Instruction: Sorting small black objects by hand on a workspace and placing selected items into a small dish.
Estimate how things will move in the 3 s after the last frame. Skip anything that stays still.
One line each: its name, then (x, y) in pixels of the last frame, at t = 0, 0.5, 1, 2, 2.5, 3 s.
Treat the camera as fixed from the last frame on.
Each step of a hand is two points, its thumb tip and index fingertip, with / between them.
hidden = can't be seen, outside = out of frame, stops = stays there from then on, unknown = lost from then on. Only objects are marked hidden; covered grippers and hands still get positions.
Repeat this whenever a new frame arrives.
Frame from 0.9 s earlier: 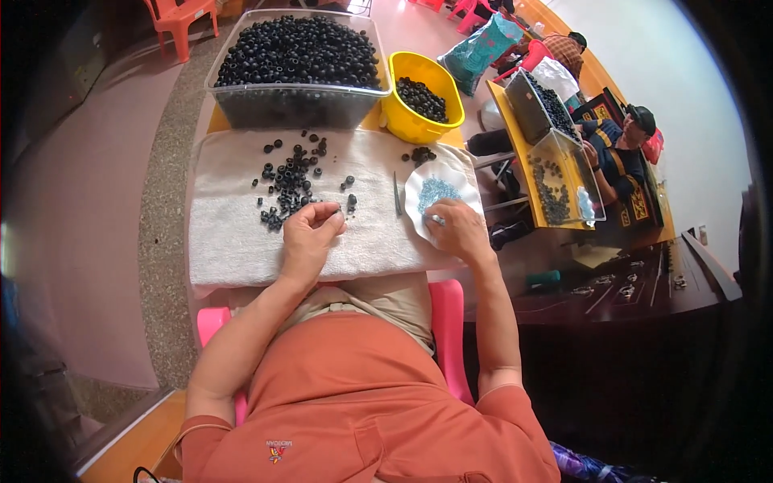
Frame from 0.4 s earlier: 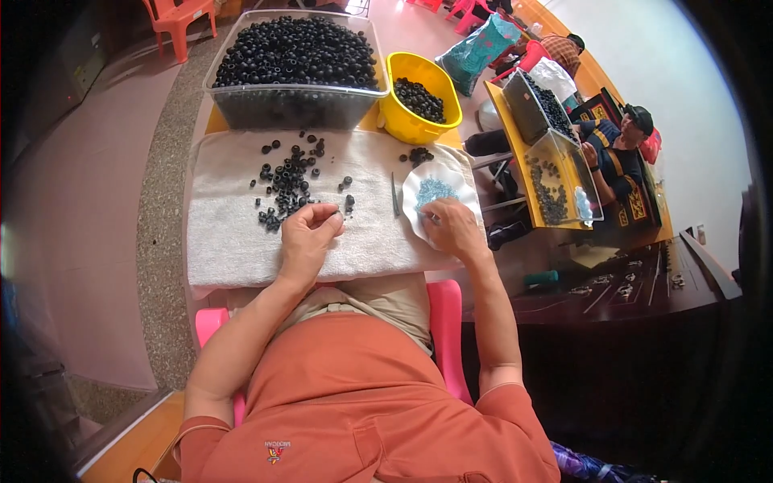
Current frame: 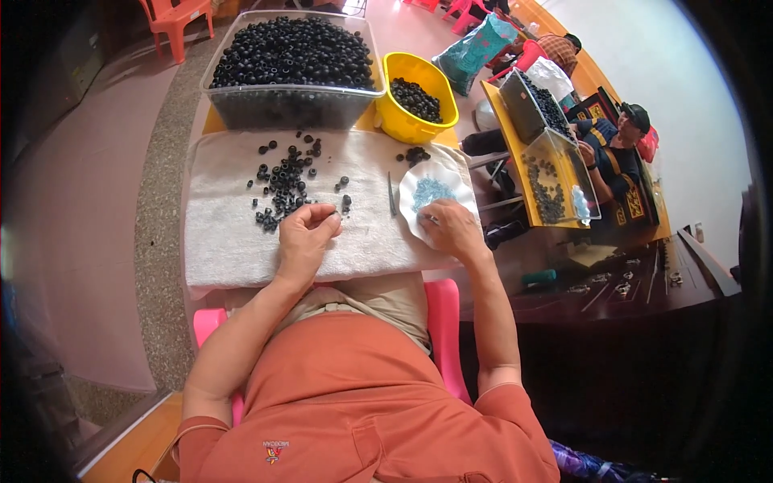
right hand: (425, 220)/(426, 216) (427, 221)/(428, 215) (426, 220)/(427, 215) (429, 217)/(428, 213) (434, 216)/(433, 210) (440, 204)/(434, 198)

